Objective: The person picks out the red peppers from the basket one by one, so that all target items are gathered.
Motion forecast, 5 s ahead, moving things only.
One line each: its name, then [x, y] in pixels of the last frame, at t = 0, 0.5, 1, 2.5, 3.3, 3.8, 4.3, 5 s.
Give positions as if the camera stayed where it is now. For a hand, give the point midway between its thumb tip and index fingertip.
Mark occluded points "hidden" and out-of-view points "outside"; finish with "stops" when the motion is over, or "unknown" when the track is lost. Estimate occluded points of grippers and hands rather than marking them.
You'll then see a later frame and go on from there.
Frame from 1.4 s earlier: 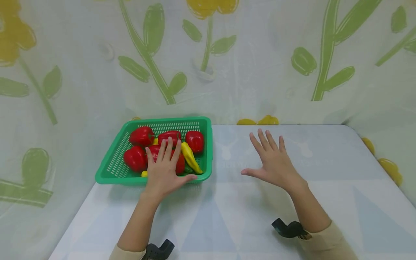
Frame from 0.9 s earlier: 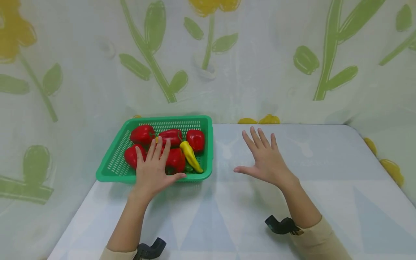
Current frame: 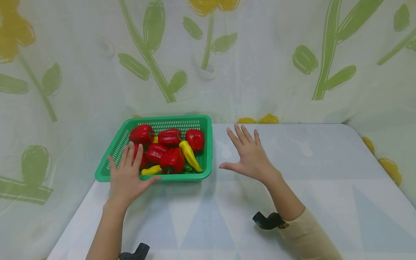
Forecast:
green plastic basket: [158, 149] [158, 149] [158, 149] [158, 149] [157, 149] [157, 149] [163, 149] [176, 146]
red bell pepper: [172, 160] [172, 160] [172, 160] [172, 161] [171, 161] [170, 161] [177, 162] [189, 159]
red bell pepper: [195, 139] [195, 139] [195, 139] [195, 140] [194, 140] [193, 140] [199, 140] [210, 137]
left hand: [148, 160] [132, 162] [114, 163] [107, 165] [108, 164] [108, 164] [115, 164] [126, 161]

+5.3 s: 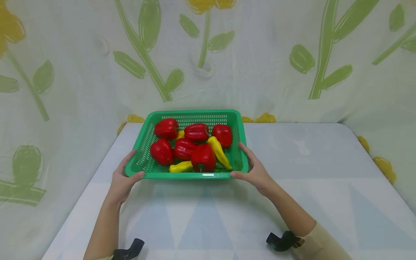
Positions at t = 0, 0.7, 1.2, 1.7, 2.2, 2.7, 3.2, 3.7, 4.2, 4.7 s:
red bell pepper: [222, 135] [210, 137] [202, 138] [191, 137] [178, 138] [177, 133] stops
right hand: [235, 158] [235, 158] [237, 158] [238, 158] [238, 158] [239, 160] [240, 159] [254, 149] [244, 139] [225, 137]

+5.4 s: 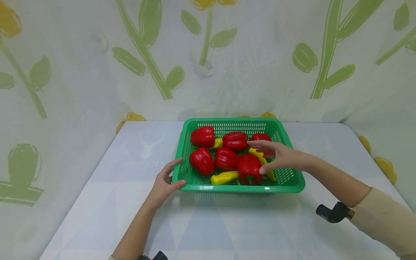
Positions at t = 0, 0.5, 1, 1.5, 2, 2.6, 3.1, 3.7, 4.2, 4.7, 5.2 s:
red bell pepper: [250, 169] [250, 169] [249, 171] [249, 171] [252, 165] [260, 157] [270, 151] [281, 147] [292, 146] [304, 144] [312, 143]
right hand: [252, 158] [247, 164] [245, 169] [246, 169] [251, 162] [259, 154] [269, 149] [280, 144] [292, 143] [305, 141] [312, 140]

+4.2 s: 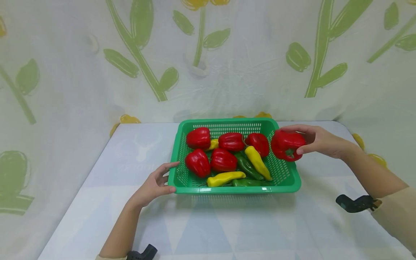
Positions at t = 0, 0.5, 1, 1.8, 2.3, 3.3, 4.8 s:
red bell pepper: [288, 145] [299, 143] [308, 142] [298, 145] [294, 146] [292, 141] [292, 141]
right hand: [288, 142] [300, 140] [308, 139] [296, 142] [292, 143] [291, 135] [294, 124]

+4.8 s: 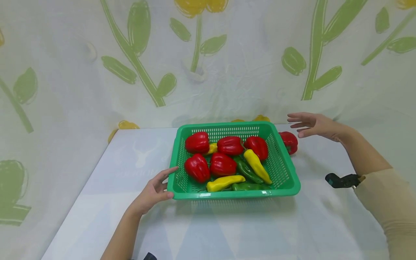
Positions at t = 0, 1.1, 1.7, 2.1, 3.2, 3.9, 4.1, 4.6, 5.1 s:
red bell pepper: [257, 147] [257, 147] [257, 147] [250, 148] [251, 150] [250, 143] [251, 142] [257, 136] [267, 132]
right hand: [291, 126] [261, 130] [251, 139] [248, 145] [244, 147] [246, 138] [247, 137] [254, 132] [264, 127]

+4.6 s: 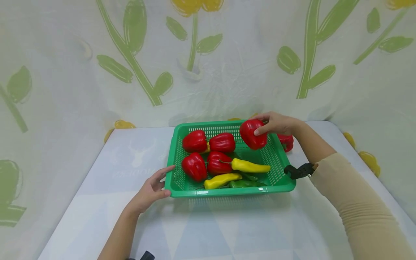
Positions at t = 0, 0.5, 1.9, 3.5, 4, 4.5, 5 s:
red bell pepper: [254, 134] [264, 130] [293, 131] hidden [303, 139] [298, 138] [299, 138]
right hand: [250, 130] [261, 126] [291, 123] unknown

